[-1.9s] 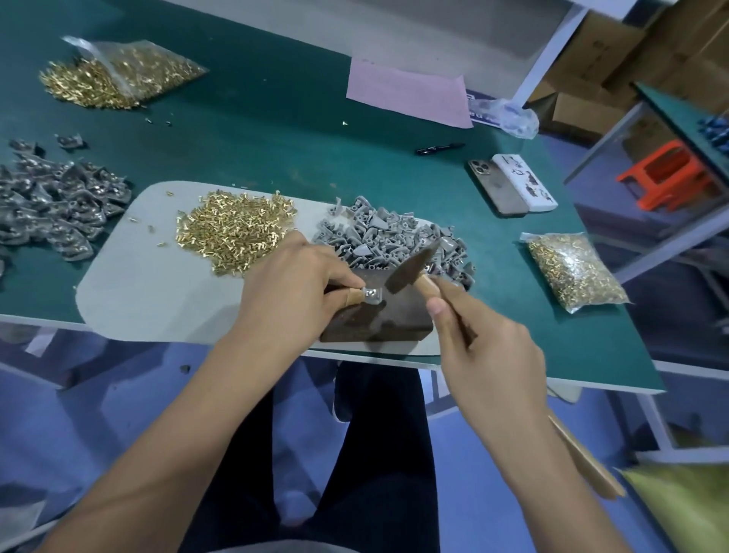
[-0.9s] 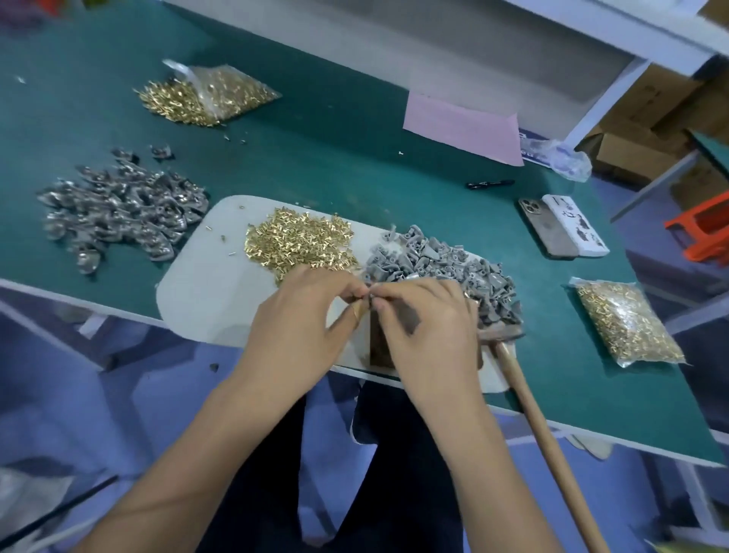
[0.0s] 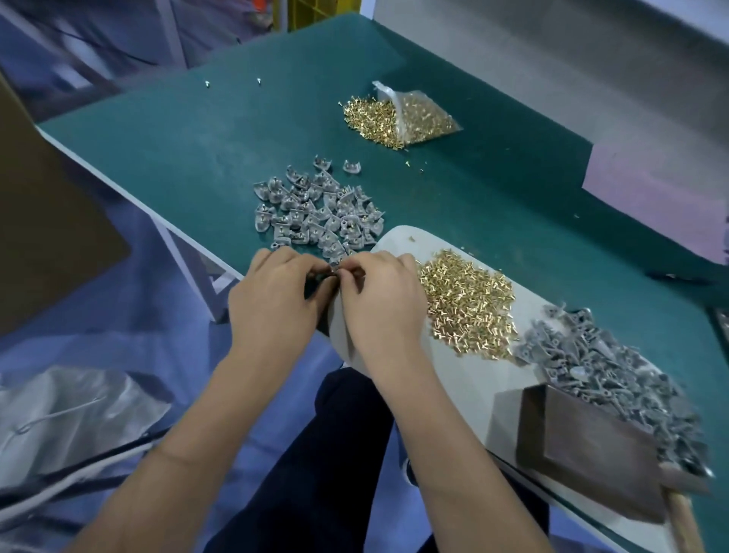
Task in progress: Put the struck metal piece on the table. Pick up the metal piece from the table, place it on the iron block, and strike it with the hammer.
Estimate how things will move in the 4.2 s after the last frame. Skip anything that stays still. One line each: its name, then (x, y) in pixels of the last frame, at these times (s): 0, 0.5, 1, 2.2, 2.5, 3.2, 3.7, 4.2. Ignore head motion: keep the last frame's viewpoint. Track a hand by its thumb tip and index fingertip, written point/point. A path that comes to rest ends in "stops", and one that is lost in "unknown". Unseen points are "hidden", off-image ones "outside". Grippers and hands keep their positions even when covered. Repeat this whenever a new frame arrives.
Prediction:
left hand: (333, 274)/(326, 269) (310, 285)/(316, 284) (405, 308)/(406, 315) (510, 348)/(512, 335) (500, 356)/(500, 330) (502, 338)/(500, 327) (565, 374)/(574, 375) (527, 341)/(543, 329)
right hand: (346, 265)/(340, 266) (367, 280)/(356, 282) (462, 324)/(451, 322) (586, 397)/(572, 390) (582, 392)/(565, 384) (572, 382)/(558, 378) (570, 390)/(579, 379) (598, 402)/(600, 388)

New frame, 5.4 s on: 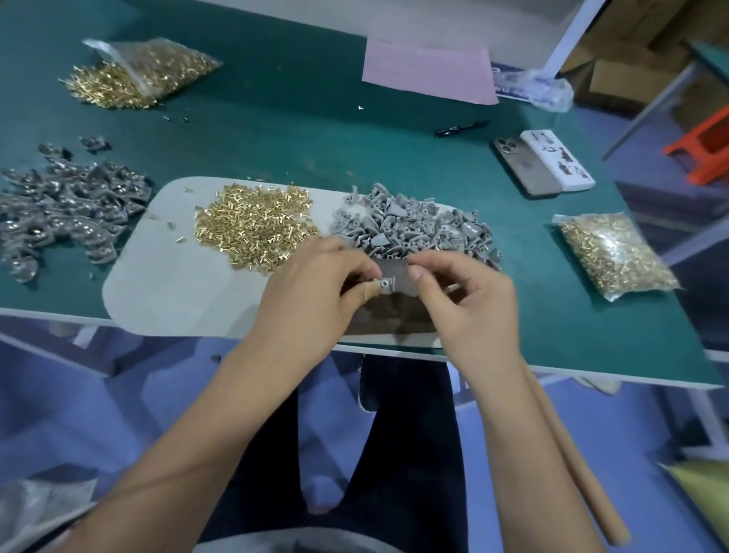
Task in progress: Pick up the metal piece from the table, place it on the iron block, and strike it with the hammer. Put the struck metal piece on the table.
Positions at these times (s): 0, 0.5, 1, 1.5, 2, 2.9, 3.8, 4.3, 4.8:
wooden-handled hammer: (552, 422) (552, 422) (552, 422) (486, 312) (503, 305) (447, 273) (425, 290) (504, 322) (357, 290)
small grey metal piece: (385, 284) (379, 281) (378, 281) (394, 288) (401, 289) (399, 291) (391, 292) (400, 293) (400, 290)
left hand: (382, 282)/(379, 274) (379, 279)/(379, 271) (377, 280)/(376, 272) (387, 280)/(387, 276) (393, 281)/(391, 276) (396, 279)/(394, 266) (394, 279)/(394, 268) (395, 282)/(392, 275) (390, 282)/(391, 276)
right hand: (414, 271)/(408, 260) (390, 279)/(379, 279) (390, 277)/(381, 278) (483, 312)/(500, 307) (504, 303)/(491, 296) (469, 281)/(459, 253) (457, 289)/(446, 267) (514, 344)/(503, 312) (450, 297)/(450, 276)

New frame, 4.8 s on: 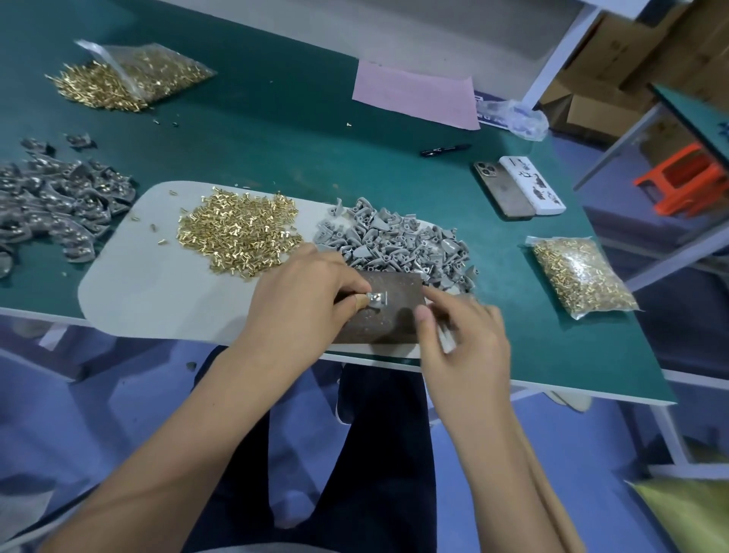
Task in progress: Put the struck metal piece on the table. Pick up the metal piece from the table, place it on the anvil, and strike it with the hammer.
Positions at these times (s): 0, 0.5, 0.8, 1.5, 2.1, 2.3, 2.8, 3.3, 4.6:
small grey metal piece: (377, 300) (291, 295) (179, 294) (71, 258) hidden hidden hidden (76, 256) (76, 256)
left hand: (368, 292)/(369, 287) (278, 299)/(283, 288) (163, 305)/(171, 293) (32, 274)/(45, 275) (114, 215)/(120, 194) (115, 212)/(132, 201) (111, 221)/(132, 223) (235, 220)/(240, 213) (346, 263)/(358, 250)
right hand: (424, 309)/(426, 289) (304, 295)/(293, 291) (186, 292)/(181, 296) (74, 245)/(69, 250) (184, 221)/(177, 226) (150, 208)/(157, 216) (147, 220)/(161, 225) (302, 224)/(300, 218) (396, 242)/(388, 240)

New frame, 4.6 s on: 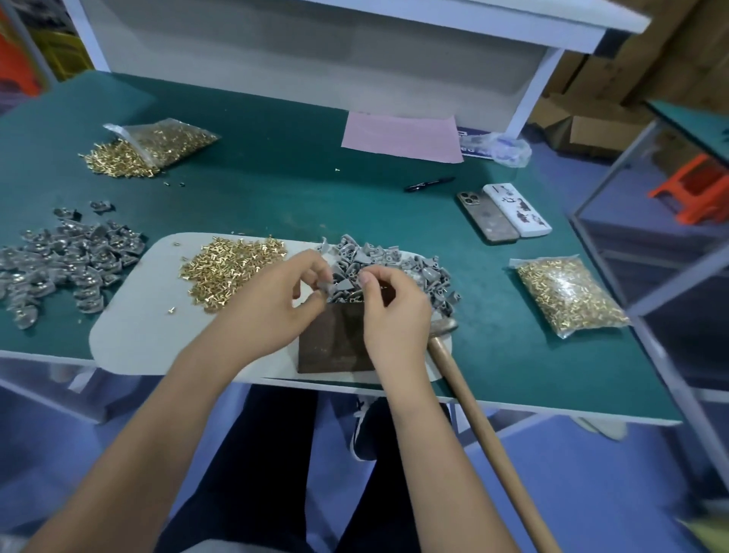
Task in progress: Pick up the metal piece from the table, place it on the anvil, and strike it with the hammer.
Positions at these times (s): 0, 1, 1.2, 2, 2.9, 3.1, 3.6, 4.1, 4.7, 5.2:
wooden-handled hammer: (478, 422) (478, 422) (478, 422) (478, 422) (478, 422) (478, 422) (478, 422) (421, 323) (382, 303) (387, 305)
small grey metal piece: (325, 287) (338, 320) (337, 323) (333, 333) (328, 326) (329, 329) (341, 332) stops
left hand: (322, 297)/(331, 284) (327, 316)/(354, 304) (329, 321)/(336, 319) (324, 332)/(328, 327) (320, 332)/(325, 333) (324, 331)/(329, 332) (328, 332)/(334, 332) (336, 323)/(335, 324) stops
right hand: (369, 275)/(362, 273) (368, 273)/(365, 277) (368, 274)/(362, 277) (346, 327)/(340, 330) (338, 321)/(336, 325) (341, 330)/(338, 333) (423, 337)/(428, 331) (430, 329)/(417, 328) (391, 308)/(381, 309) (394, 315)/(393, 306)

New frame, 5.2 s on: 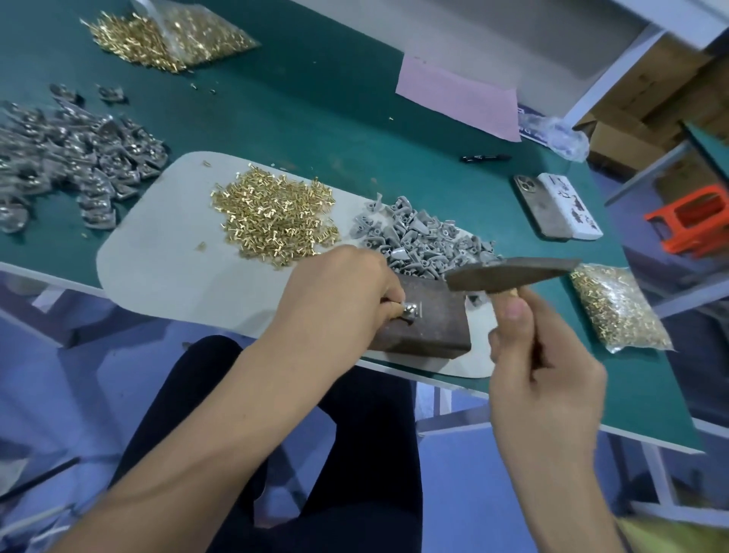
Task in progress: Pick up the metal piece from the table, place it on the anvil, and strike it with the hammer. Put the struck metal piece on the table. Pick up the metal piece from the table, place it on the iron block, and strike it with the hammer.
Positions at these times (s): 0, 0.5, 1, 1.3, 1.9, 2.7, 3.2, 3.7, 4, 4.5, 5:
wooden-handled hammer: (505, 294) (516, 304) (493, 330) (509, 379) stops
small grey metal piece: (411, 311) (409, 310) (409, 310) (378, 295) (146, 268) (121, 233) (106, 212) stops
left hand: (406, 292)/(395, 294) (410, 298)/(407, 293) (403, 301)/(400, 302) (376, 304)/(367, 298) (134, 271)/(127, 269) (136, 238)/(140, 250) (245, 258)/(242, 245) (273, 244)/(276, 247) (321, 238)/(322, 251) (368, 207)/(364, 221) (358, 223)/(361, 203)
right hand: (511, 307)/(489, 293) (526, 316)/(516, 292) (498, 365)/(500, 335) (390, 303)/(382, 287) (157, 263)/(148, 264) (204, 198)/(206, 211) (342, 215)/(342, 255) (333, 229)/(343, 263) (347, 234)/(334, 223) (378, 218)/(378, 193) (428, 206)/(422, 205)

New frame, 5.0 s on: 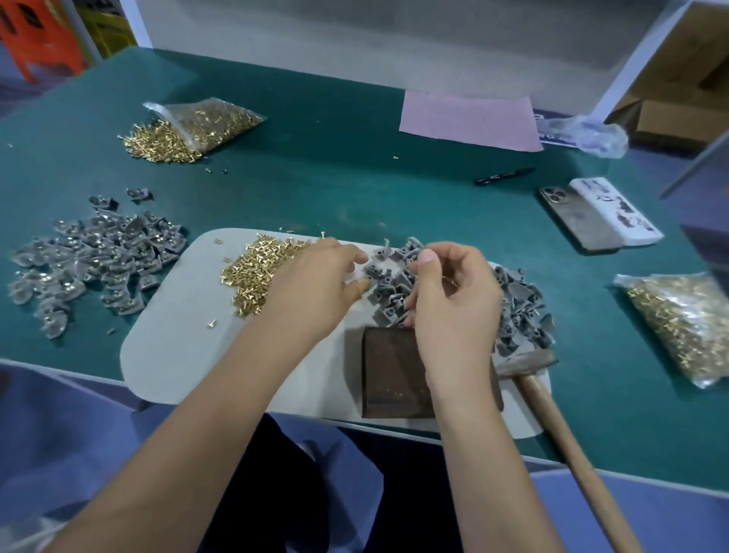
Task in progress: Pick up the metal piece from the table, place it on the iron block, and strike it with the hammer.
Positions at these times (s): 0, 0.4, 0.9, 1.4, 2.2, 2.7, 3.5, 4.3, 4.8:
wooden-handled hammer: (569, 447) (569, 447) (569, 447) (569, 447) (569, 447) (569, 447) hidden (571, 411) (550, 398)
small grey metal piece: hidden (370, 278) (411, 350) (416, 359) (423, 372) (418, 373) (413, 370) (454, 385) (452, 385)
left hand: (365, 275)/(367, 253) (365, 279)/(380, 258) (412, 343)/(407, 342) (415, 363)/(390, 351) (433, 377)/(433, 362) (405, 373)/(410, 362) (405, 373)/(410, 363) (449, 379)/(447, 371) (451, 380)/(447, 372)
right hand: (430, 253)/(423, 252) (422, 255)/(416, 257) (463, 293)/(455, 284) (475, 372)/(471, 372) (475, 370)/(473, 372) (434, 359)/(430, 358) (417, 362)/(415, 376) (581, 432)/(582, 441) (571, 406)/(534, 397)

